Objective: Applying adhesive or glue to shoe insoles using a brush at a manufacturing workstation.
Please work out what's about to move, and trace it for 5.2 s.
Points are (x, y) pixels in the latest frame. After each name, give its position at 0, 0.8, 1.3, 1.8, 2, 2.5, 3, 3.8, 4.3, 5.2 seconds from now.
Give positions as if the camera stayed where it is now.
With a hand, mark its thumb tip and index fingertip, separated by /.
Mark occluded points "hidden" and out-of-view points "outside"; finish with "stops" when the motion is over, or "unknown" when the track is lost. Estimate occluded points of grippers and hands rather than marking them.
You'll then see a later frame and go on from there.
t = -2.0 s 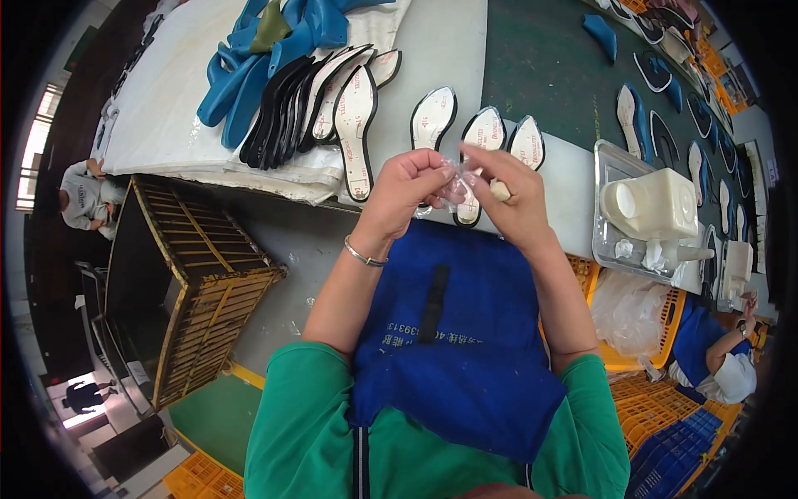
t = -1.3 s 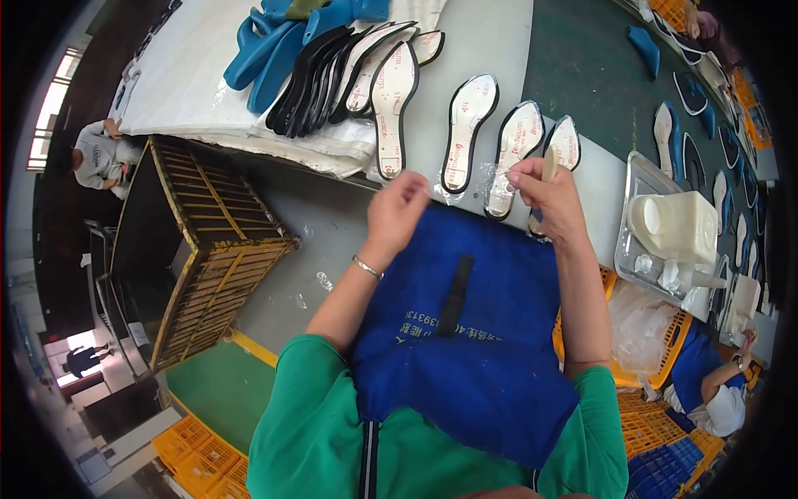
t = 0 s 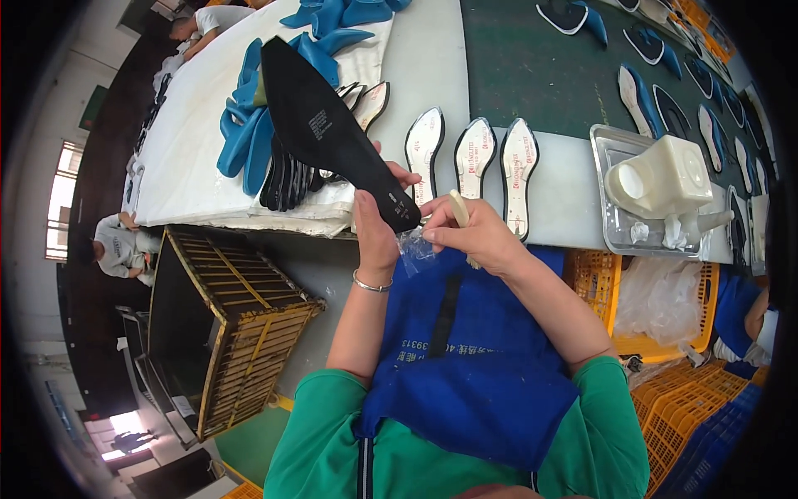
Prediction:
wooden-handled glue brush: (463, 220) (504, 207) (486, 199) (494, 208) (509, 207) (542, 219) (516, 215) (621, 195) (647, 189) (632, 187)
clear plastic heel cover: (418, 248) (458, 218) (459, 229) (471, 236) (476, 240) (482, 238) hidden hidden hidden hidden
black-edged white insole: (332, 135) (410, 138) (411, 140) (434, 154) (447, 158) (476, 160) (473, 145) (425, 46) (539, 154) (567, 182)
left hand: (351, 190)/(373, 146) (418, 216)/(442, 161) (441, 198)/(448, 163) (468, 215)/(470, 180) (474, 222)/(478, 188) (484, 223)/(491, 188) (484, 205)/(465, 169) (428, 83)/(431, 64) (516, 200)/(524, 174) (526, 231)/(537, 196)
right hand: (428, 234)/(428, 233) (476, 197)/(473, 202) (462, 218)/(461, 216) (473, 220)/(478, 214) (487, 225)/(486, 221) (517, 225)/(521, 209) (498, 217)/(508, 211) (622, 168)/(609, 167) (639, 181)/(639, 181) (626, 177)/(624, 172)

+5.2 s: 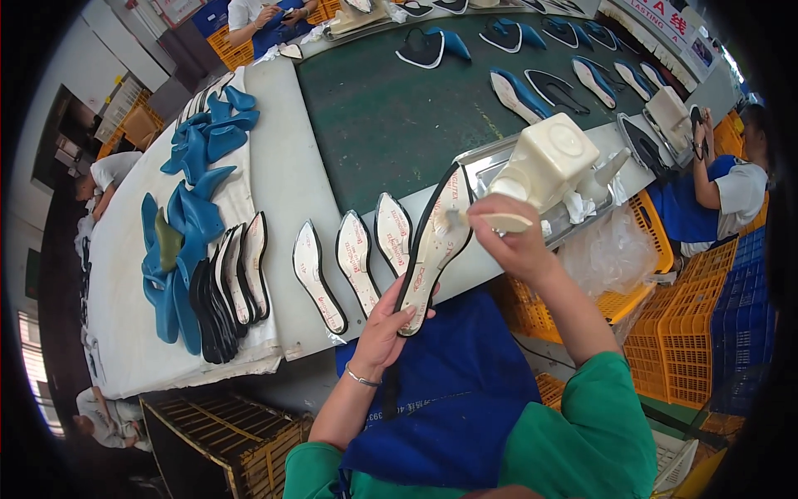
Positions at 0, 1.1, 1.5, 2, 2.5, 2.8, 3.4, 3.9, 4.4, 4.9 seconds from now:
wooden-handled glue brush: (493, 221) (514, 167) (512, 187) (511, 173) (454, 296) (478, 246) (441, 264) (438, 211) (415, 277) (508, 169)
black-edged white insole: (435, 245) (432, 263) (429, 265) (429, 272) (416, 261) (409, 265) (402, 264) (404, 268) (400, 265) (386, 253)
left hand: (417, 308)/(416, 269) (394, 331)/(404, 291) (390, 334)/(402, 293) (390, 337)/(403, 299) (399, 323)/(402, 283) (399, 325)/(399, 283) (399, 322)/(392, 283) (401, 325)/(395, 286) (394, 324)/(390, 286) (376, 320)/(378, 278)
right hand: (483, 215)/(479, 212) (504, 168)/(502, 169) (501, 188)/(499, 188) (501, 171)/(498, 174) (442, 292)/(443, 290) (463, 247)/(462, 241) (424, 268)/(426, 256) (414, 224)/(423, 223) (399, 279)/(409, 272) (514, 151)/(504, 165)

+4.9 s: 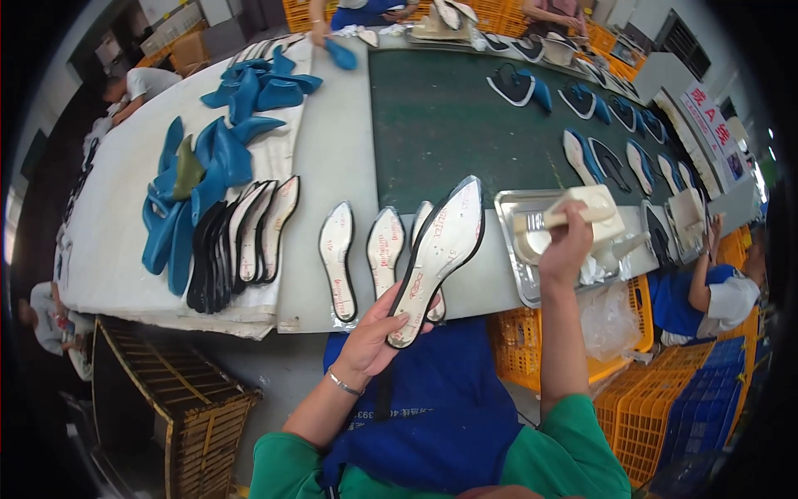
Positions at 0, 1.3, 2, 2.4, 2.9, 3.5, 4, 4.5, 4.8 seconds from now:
wooden-handled glue brush: (564, 218) (573, 228) (534, 268) (510, 223) (477, 175) (458, 175) (473, 244) (475, 271) (464, 281)
black-edged white insole: (439, 256) (608, 188) (528, 204) (488, 166) (469, 148) (486, 146) stops
blue shoe last: (231, 155) (245, 143) (472, 156) (461, 138) (492, 147) stops
black-edged white insole: (253, 230) (253, 230) (253, 230) (253, 230) (253, 230) (255, 214) (257, 203) (290, 220) (283, 224)
left hand: (409, 316)/(417, 277) (249, 149)/(248, 160) (476, 169)/(452, 163) (467, 171)/(463, 180) (314, 266)/(317, 255) (290, 252)/(258, 229) (276, 235)/(243, 202) (295, 254)/(274, 223) (294, 256)/(261, 226)
right hand: (574, 205)/(562, 213) (553, 215)/(557, 215) (510, 263)/(508, 256) (496, 220)/(499, 224) (485, 180)/(489, 169) (457, 179)/(466, 178) (458, 248)/(466, 248) (463, 273)/(465, 272) (457, 284)/(452, 278)

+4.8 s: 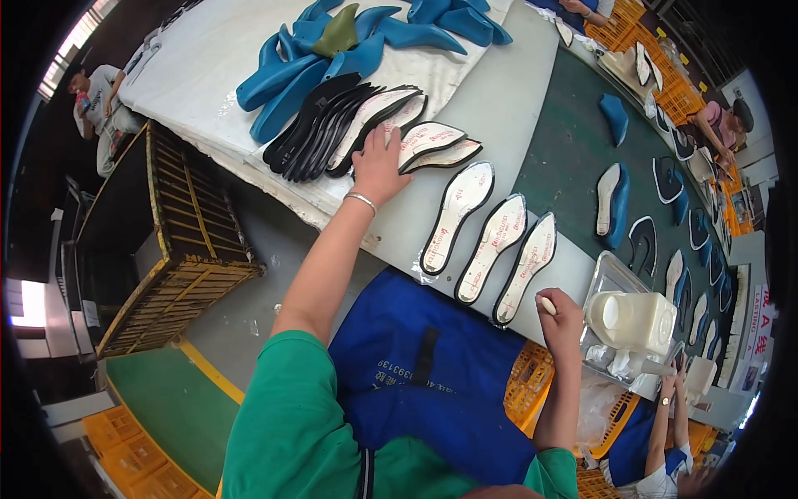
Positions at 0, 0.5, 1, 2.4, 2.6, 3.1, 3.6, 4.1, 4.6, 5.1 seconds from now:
wooden-handled glue brush: (549, 307) (537, 308) (528, 302) (494, 281) (507, 296) (518, 292) (517, 288) (517, 280) (522, 280) (528, 278)
black-edged white insole: (420, 142) (434, 157) (437, 173) (462, 185) (484, 193) (518, 199) (524, 199) (520, 197) (525, 200) (523, 210)
left hand: (407, 177)/(395, 130) (433, 190)/(418, 149) (380, 168)/(381, 164) (447, 200)/(457, 186) (472, 221)/(485, 201) (494, 260)/(502, 237) (460, 222)/(486, 220) (470, 236)/(478, 229) (470, 235)/(480, 227) (375, 164)/(369, 153)
right hand: (542, 305)/(541, 297) (529, 305)/(529, 299) (521, 301)/(520, 292) (460, 278)/(464, 264) (480, 279)/(476, 272) (496, 271)/(496, 263) (497, 270)/(494, 253) (500, 259)/(493, 252) (504, 260)/(498, 251) (509, 260)/(504, 255)

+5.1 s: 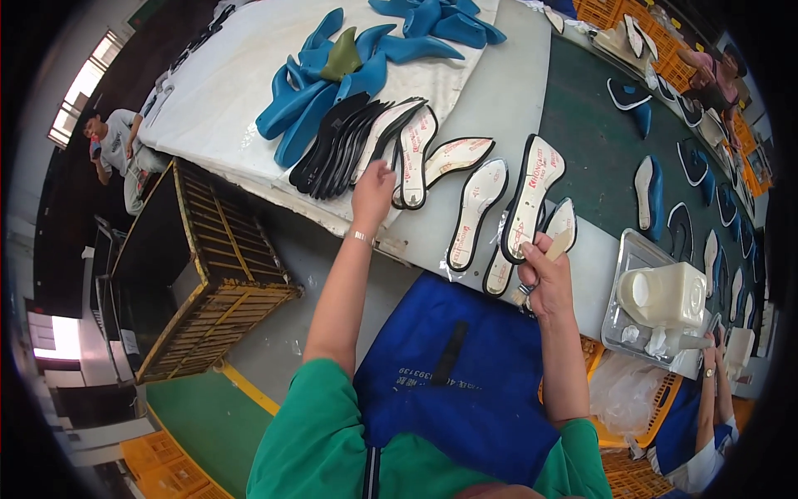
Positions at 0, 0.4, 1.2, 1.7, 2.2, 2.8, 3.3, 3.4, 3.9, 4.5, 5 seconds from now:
wooden-handled glue brush: (546, 259) (552, 274) (547, 275) (520, 229) (546, 225) (527, 230) (511, 246) (510, 246) (507, 249) (507, 254) (533, 265)
black-edged white insole: (532, 195) (546, 202) (537, 205) (493, 170) (517, 173) (492, 174) (469, 185) (469, 187) (463, 189) (466, 195) (466, 185)
black-edged white insole: (415, 152) (408, 147) (374, 149) stops
left hand: (392, 175)/(385, 165) (396, 144)/(397, 146) (374, 200)/(373, 193) (444, 204)/(452, 197) (384, 179)/(382, 180) (418, 194)/(434, 204) (439, 201)/(469, 204) (442, 203)/(471, 204) (439, 202)/(475, 204) (466, 222)/(476, 200) (466, 222)/(477, 199)
right hand: (524, 244)/(520, 240) (534, 255)/(529, 247) (530, 259)/(524, 253) (494, 224)/(495, 227) (522, 220)/(527, 225) (499, 227)/(503, 229) (482, 244)/(477, 238) (481, 246)/(476, 240) (478, 249)/(474, 242) (478, 253)/(478, 252) (509, 256)/(505, 251)

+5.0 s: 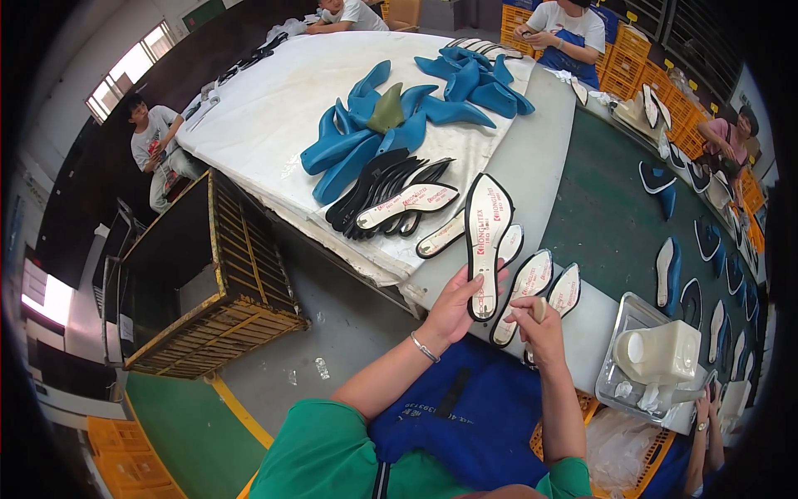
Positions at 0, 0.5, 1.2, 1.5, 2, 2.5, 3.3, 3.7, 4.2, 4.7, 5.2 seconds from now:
wooden-handled glue brush: (537, 318) (577, 338) (647, 378) (642, 359) (640, 375) (621, 339) (606, 328) (648, 304) (642, 318) (639, 301) (585, 343)
black-edged white insole: (486, 243) (477, 247) (531, 281) (544, 296) (549, 304) (557, 317) (551, 323) (552, 329) (549, 327) (550, 326) (547, 316)
left hand: (483, 276)/(494, 257) (478, 284)/(487, 256) (513, 317)/(525, 287) (521, 332)/(536, 306) (526, 338)/(542, 308) (525, 349)/(544, 323) (508, 353)/(531, 329) (500, 355)/(529, 334) (494, 355)/(524, 336) (498, 354)/(524, 336) (508, 348)/(533, 322)
right hand: (516, 309)/(513, 305) (596, 323)/(576, 318) (648, 373)/(646, 373) (640, 352)/(638, 354) (643, 371)/(638, 372) (621, 335)/(617, 332) (594, 325)/(594, 323) (648, 295)/(638, 299) (640, 309)/(635, 310) (637, 293)/(630, 296) (579, 336)/(580, 336)

